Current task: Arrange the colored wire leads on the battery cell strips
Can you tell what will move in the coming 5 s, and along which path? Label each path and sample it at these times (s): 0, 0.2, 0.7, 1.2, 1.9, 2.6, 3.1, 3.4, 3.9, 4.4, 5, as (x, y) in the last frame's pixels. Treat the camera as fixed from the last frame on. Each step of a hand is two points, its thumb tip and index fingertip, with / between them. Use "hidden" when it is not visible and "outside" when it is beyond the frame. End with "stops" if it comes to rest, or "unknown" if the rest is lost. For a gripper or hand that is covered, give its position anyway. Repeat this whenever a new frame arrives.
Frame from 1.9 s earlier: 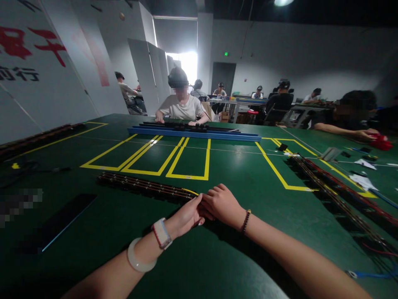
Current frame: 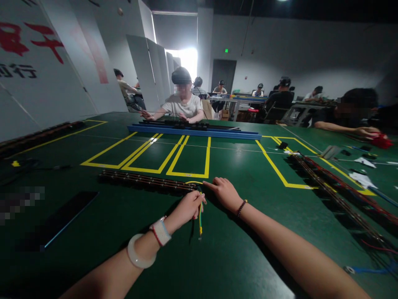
battery cell strip with colored wire leads: (151, 183) (151, 183) (151, 184) (152, 178) (189, 153) (192, 151) stops
battery cell strip with colored wire leads: (326, 190) (326, 190) (326, 190) (326, 190) (326, 190) (326, 190) (326, 190) (333, 194) (309, 178) (209, 176) (172, 181)
left hand: (206, 195)/(205, 202) (207, 200)/(202, 206) (216, 213)/(211, 219) (216, 218)/(211, 221) (216, 216)/(209, 222) (216, 217)/(209, 223) (216, 218)/(210, 223) (221, 230)/(222, 216) (239, 240)/(251, 227) (253, 258)/(261, 254) (245, 268)/(244, 257)
right hand: (213, 189)/(204, 183) (213, 189)/(204, 183) (200, 191)/(198, 178) (194, 188)/(198, 179) (219, 157)/(221, 152) (248, 161)/(247, 155) (316, 186)/(328, 184) (317, 186)/(328, 188) (288, 169)/(293, 164) (207, 179)/(210, 171) (174, 186)/(178, 175)

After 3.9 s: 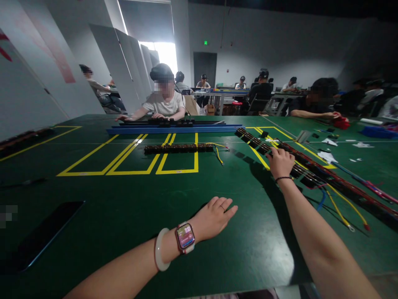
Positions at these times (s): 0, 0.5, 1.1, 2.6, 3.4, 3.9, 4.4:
battery cell strip with colored wire leads: (278, 159) (197, 169) (162, 179) (157, 177) stops
left hand: (229, 221)/(238, 209) (241, 233)/(247, 228) (235, 242)/(234, 233) (214, 187)/(214, 186) (212, 188)/(213, 189) (212, 185)/(214, 187) (212, 184)/(213, 191)
right hand: (267, 155)/(271, 150) (197, 173)/(198, 165) (165, 183)/(167, 173) (209, 182)/(212, 185) (207, 184)/(205, 185) (215, 191)/(220, 192) (216, 174)/(221, 174)

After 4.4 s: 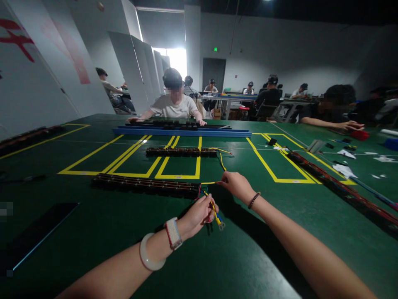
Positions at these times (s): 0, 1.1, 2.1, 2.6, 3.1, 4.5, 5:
left hand: (213, 195)/(214, 203) (209, 195)/(217, 201) (212, 204)/(215, 204) (213, 200)/(215, 201) (212, 200)/(208, 209) (197, 189)/(204, 183) (213, 211)/(215, 206)
right hand: (218, 183)/(223, 183) (216, 200)/(209, 197) (187, 188)/(190, 187) (209, 183)/(208, 181) (216, 188)/(217, 189) stops

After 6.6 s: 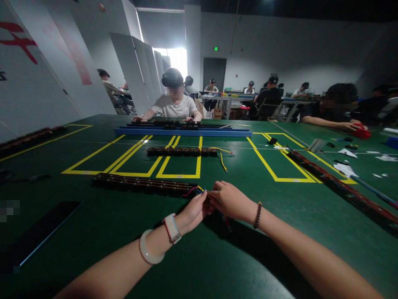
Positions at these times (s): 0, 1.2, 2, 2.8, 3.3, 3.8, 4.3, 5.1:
left hand: (208, 191)/(212, 196) (208, 190)/(214, 198) (207, 193)/(212, 197) (210, 202)/(210, 199) (211, 198)/(212, 196) (210, 197)/(205, 205) (206, 201)/(202, 204) (203, 194)/(210, 182)
right hand: (212, 200)/(211, 199) (217, 183)/(223, 184) (214, 195)/(206, 192) (189, 184)/(192, 184) (204, 184)/(203, 179) (216, 188)/(217, 189) stops

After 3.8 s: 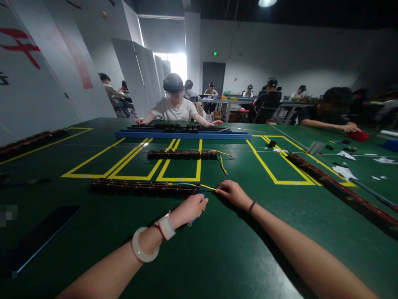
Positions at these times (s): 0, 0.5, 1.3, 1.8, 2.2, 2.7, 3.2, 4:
left hand: (210, 200)/(206, 208) (206, 204)/(203, 208) (204, 198)/(211, 186) (211, 209)/(214, 209) (209, 204)/(207, 206) (211, 194)/(214, 199) (211, 194)/(211, 202) (211, 193)/(212, 203)
right hand: (216, 191)/(217, 192) (216, 192)/(217, 192) (216, 192)/(217, 192) (216, 191)/(216, 192) (212, 200)/(213, 198) (212, 199)/(212, 199) (212, 208)/(209, 204) (213, 213)/(221, 215)

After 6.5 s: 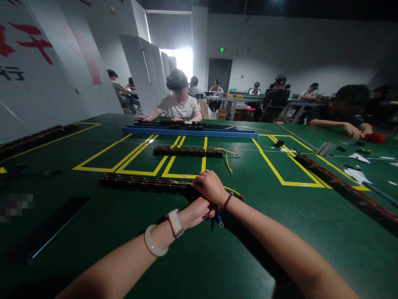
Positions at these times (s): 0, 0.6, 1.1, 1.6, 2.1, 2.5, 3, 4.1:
battery cell strip with colored wire leads: (151, 184) (151, 184) (152, 184) (152, 184) (151, 184) (151, 183) (151, 185) (183, 157)
left hand: (217, 200)/(218, 205) (217, 200)/(217, 201) (213, 197)/(210, 208) (211, 203)/(206, 206) (197, 187)/(197, 181) (203, 188)/(208, 179) (220, 220)/(228, 215) (206, 215)/(211, 214)
right hand: (192, 185)/(195, 185) (203, 185)/(202, 180) (218, 187)/(218, 187) (218, 187)/(217, 186) (218, 187)/(217, 187) (218, 188)/(217, 187) (215, 181)/(213, 181) (209, 161)/(216, 158)

